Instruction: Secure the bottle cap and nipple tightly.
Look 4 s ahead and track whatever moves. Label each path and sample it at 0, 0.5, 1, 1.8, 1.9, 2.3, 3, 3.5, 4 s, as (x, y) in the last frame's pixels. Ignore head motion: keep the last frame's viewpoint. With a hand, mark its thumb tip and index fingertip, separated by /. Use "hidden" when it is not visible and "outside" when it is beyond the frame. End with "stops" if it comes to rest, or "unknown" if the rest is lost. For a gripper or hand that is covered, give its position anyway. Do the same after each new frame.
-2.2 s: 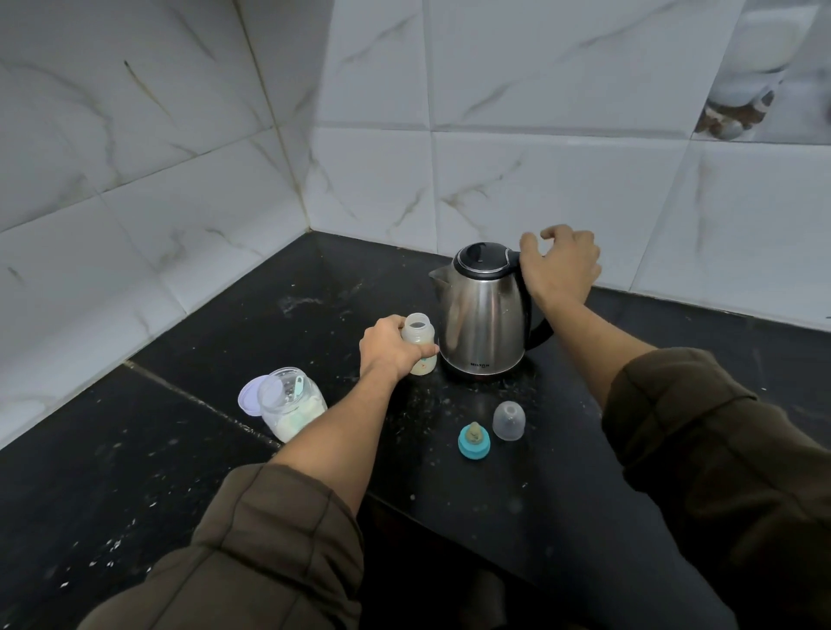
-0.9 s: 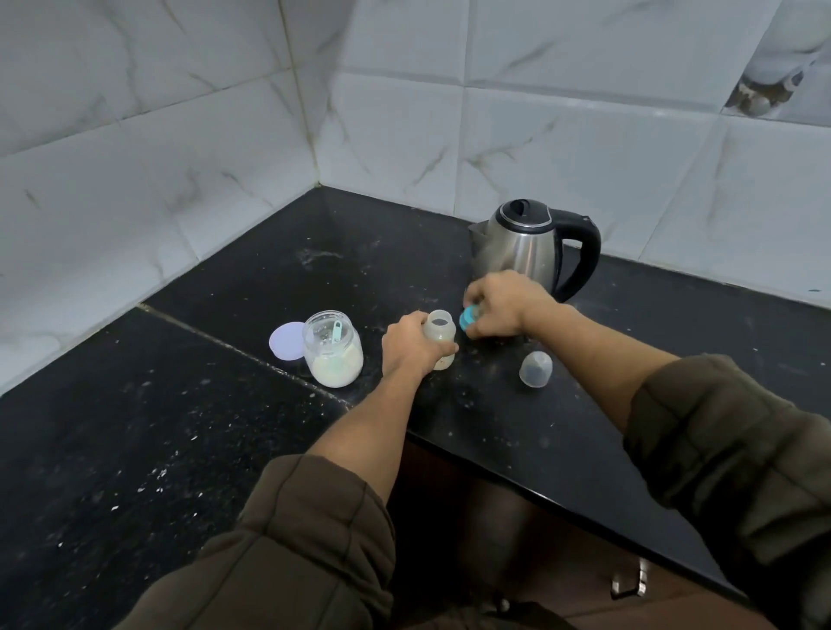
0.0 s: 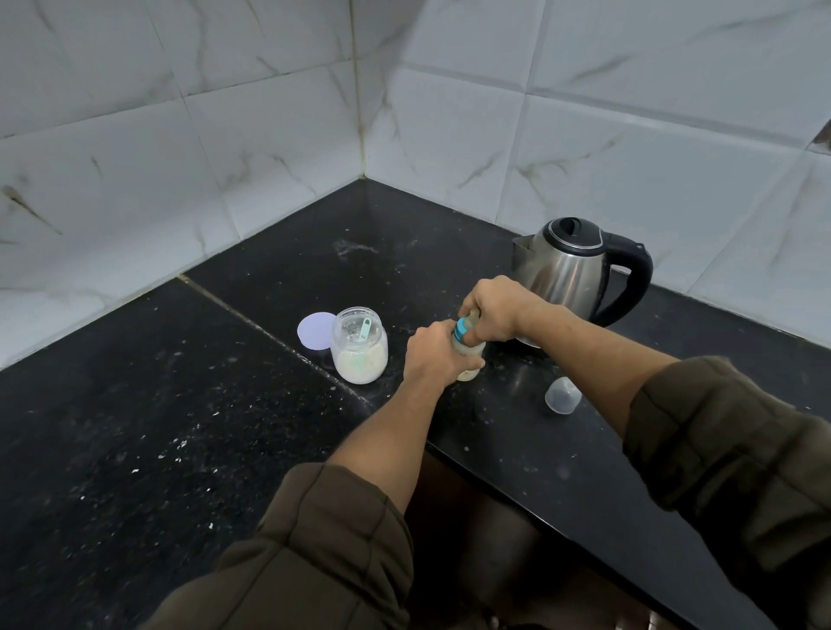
right hand: (463, 341)/(463, 323) (449, 335)/(479, 320) (466, 339)/(466, 320) (468, 343)/(468, 323) (465, 340)/(481, 329) (467, 340)/(465, 320) (458, 333)/(484, 324) (462, 340)/(473, 319) (460, 335)/(475, 320)

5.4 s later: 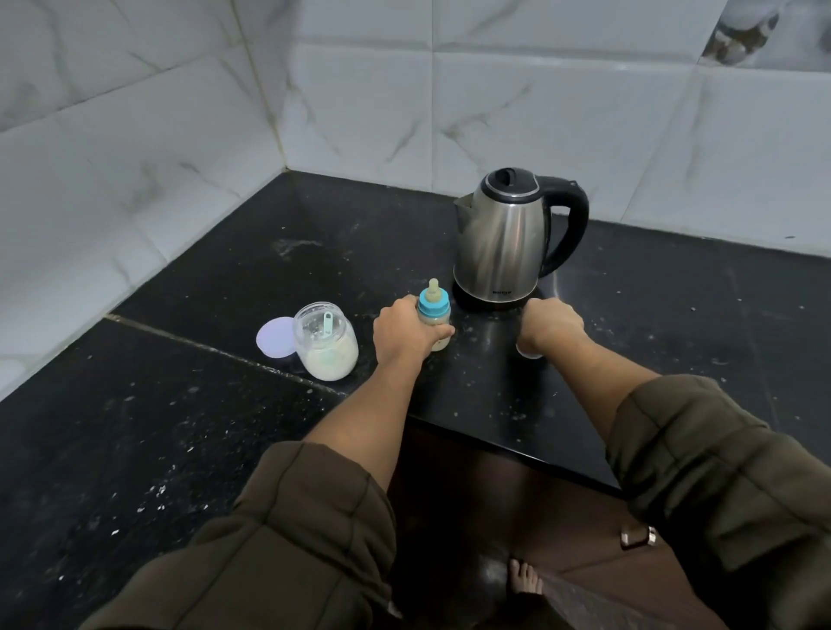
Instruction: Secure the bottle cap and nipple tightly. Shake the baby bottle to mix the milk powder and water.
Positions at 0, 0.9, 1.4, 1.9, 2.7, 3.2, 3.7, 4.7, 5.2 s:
clear baby bottle: (435, 329) (438, 330) (438, 331) (430, 305) (400, 183) (373, 195) (377, 152) (405, 255) (408, 276)
teal bottle ring with nipple: (434, 300) (434, 309) (433, 311) (425, 277) (421, 137) (378, 140) (405, 115) (424, 222) (407, 223)
clear plastic bottle cap: (528, 348) (429, 288) (430, 292) (424, 256) (440, 107) (387, 108) (424, 88) (436, 209) (415, 198)
left hand: (451, 328)/(422, 311) (452, 327)/(419, 310) (452, 326)/(420, 311) (440, 298)/(416, 296) (340, 142)/(368, 196) (294, 173)/(326, 212) (305, 194)/(319, 225) (316, 233)/(326, 258) (316, 244)/(326, 272)
right hand: (542, 339)/(537, 330) (430, 300)/(423, 270) (432, 302)/(423, 280) (433, 294)/(423, 222) (397, 171)/(426, 109) (375, 161)/(388, 115) (383, 132)/(408, 101) (405, 237)/(408, 226) (407, 262)/(406, 203)

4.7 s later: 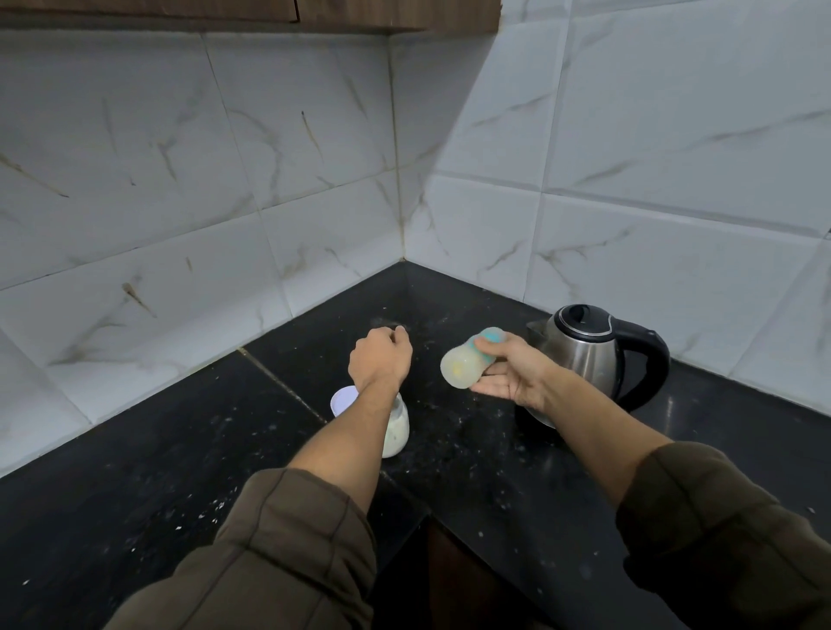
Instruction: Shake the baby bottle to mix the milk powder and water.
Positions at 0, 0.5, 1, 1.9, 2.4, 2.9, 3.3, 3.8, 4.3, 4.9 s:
clear baby bottle: (466, 364) (460, 385) (471, 376) (463, 406) (458, 424) (466, 395) (468, 373) (453, 405) (467, 387) (466, 383)
teal bottle ring with nipple: (490, 339) (469, 339) (485, 333) (472, 366) (456, 377) (481, 360) (486, 335) (455, 358) (487, 354) (484, 354)
clear plastic bottle cap: (496, 334) (473, 325) (490, 318) (475, 352) (455, 364) (485, 350) (492, 322) (457, 342) (493, 342) (489, 345)
right hand: (468, 349)/(476, 338) (459, 374)/(474, 321) (466, 374)/(489, 310) (466, 381)/(472, 352) (456, 395)/(455, 362) (468, 381)/(471, 358) (465, 370)/(478, 328) (453, 390)/(460, 332) (465, 378)/(478, 346) (468, 370)/(474, 352)

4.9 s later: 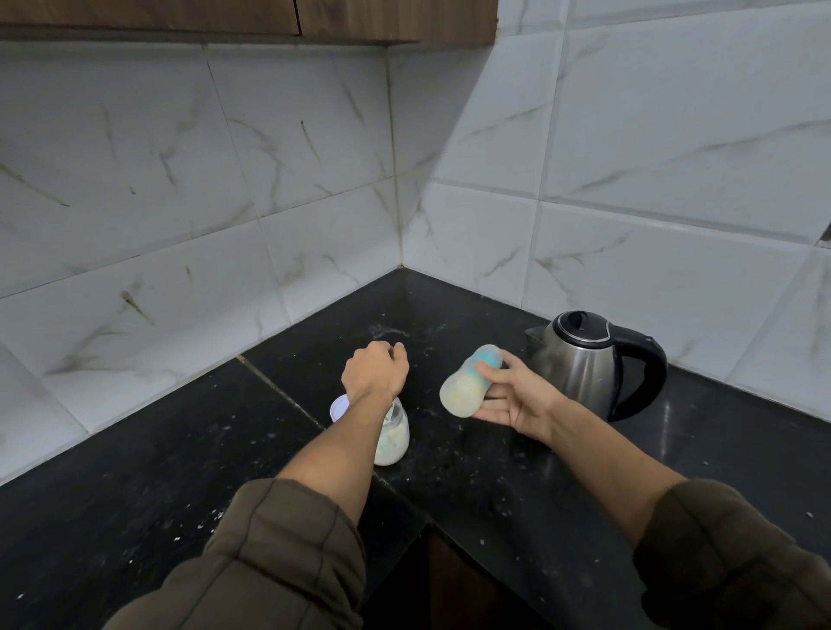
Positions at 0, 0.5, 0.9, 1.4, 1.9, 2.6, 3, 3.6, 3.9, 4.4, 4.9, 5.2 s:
clear baby bottle: (466, 390) (465, 414) (469, 396) (462, 395) (460, 383) (462, 385) (467, 420) (467, 411) (470, 416) (472, 440) (471, 395) (472, 371)
teal bottle ring with nipple: (484, 361) (466, 372) (479, 356) (471, 347) (471, 340) (480, 350) (474, 379) (473, 370) (479, 378) (465, 398) (487, 371) (493, 337)
clear plastic bottle cap: (490, 352) (466, 360) (482, 342) (473, 330) (476, 325) (486, 340) (476, 367) (474, 358) (481, 367) (463, 385) (494, 364) (500, 326)
right hand: (469, 377)/(474, 359) (465, 384)/(466, 362) (470, 376)/(480, 344) (464, 380)/(474, 325) (458, 373)/(476, 321) (466, 368)/(475, 343) (471, 390)/(475, 368) (470, 382)/(470, 362) (471, 393)/(469, 373) (468, 400)/(460, 385) (476, 379)/(483, 376) (473, 359)/(486, 330)

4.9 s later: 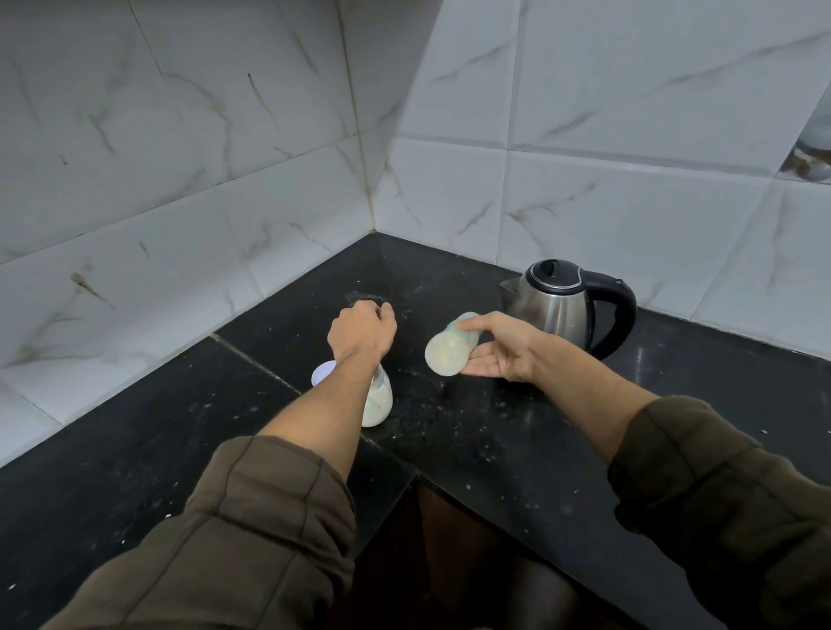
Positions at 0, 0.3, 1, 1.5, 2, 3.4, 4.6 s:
clear baby bottle: (449, 351) (448, 327) (436, 354) (446, 365) (449, 382) (444, 369) (442, 357)
teal bottle ring with nipple: (464, 326) (467, 291) (440, 308) (444, 324) (442, 343) (443, 330) (455, 322)
clear plastic bottle cap: (470, 318) (473, 279) (443, 293) (444, 312) (441, 331) (442, 318) (459, 312)
left hand: (383, 303)/(382, 326) (379, 313)/(376, 328) (381, 316)/(372, 327) (382, 314)/(374, 326) (385, 311)/(369, 316) stops
right hand: (453, 334)/(460, 332) (448, 314)/(460, 285) (435, 331)/(441, 289) (444, 330)/(444, 315) (442, 349)/(435, 335) (436, 340)/(436, 325) (443, 334)/(447, 321)

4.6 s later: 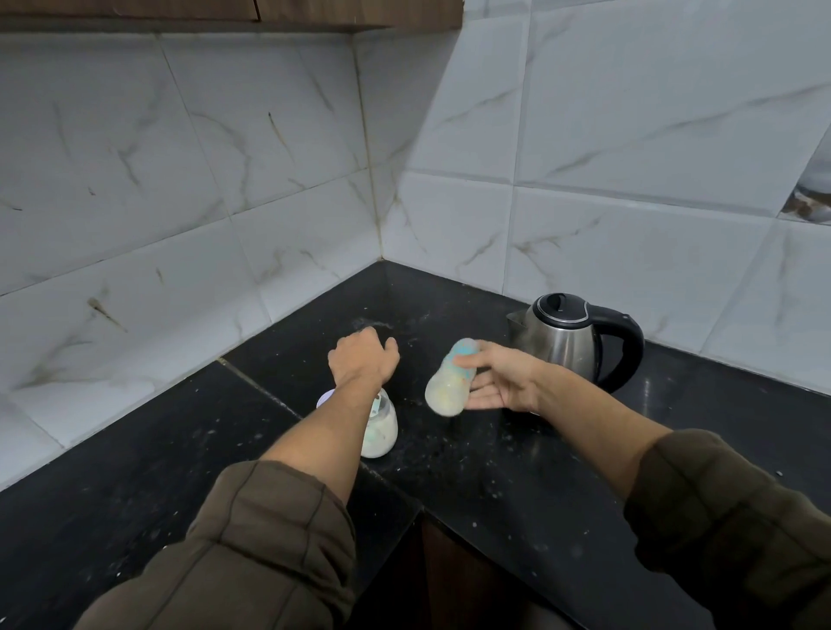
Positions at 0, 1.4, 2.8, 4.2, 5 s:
clear baby bottle: (449, 388) (450, 409) (443, 382) (455, 375) (450, 408)
teal bottle ring with nipple: (462, 353) (450, 371) (442, 338) (470, 349) (446, 365)
clear plastic bottle cap: (466, 344) (451, 360) (442, 322) (475, 340) (444, 353)
right hand: (450, 366)/(454, 353) (445, 378)/(446, 366) (439, 363)/(446, 315) (458, 359)/(464, 355) (443, 375)/(439, 357)

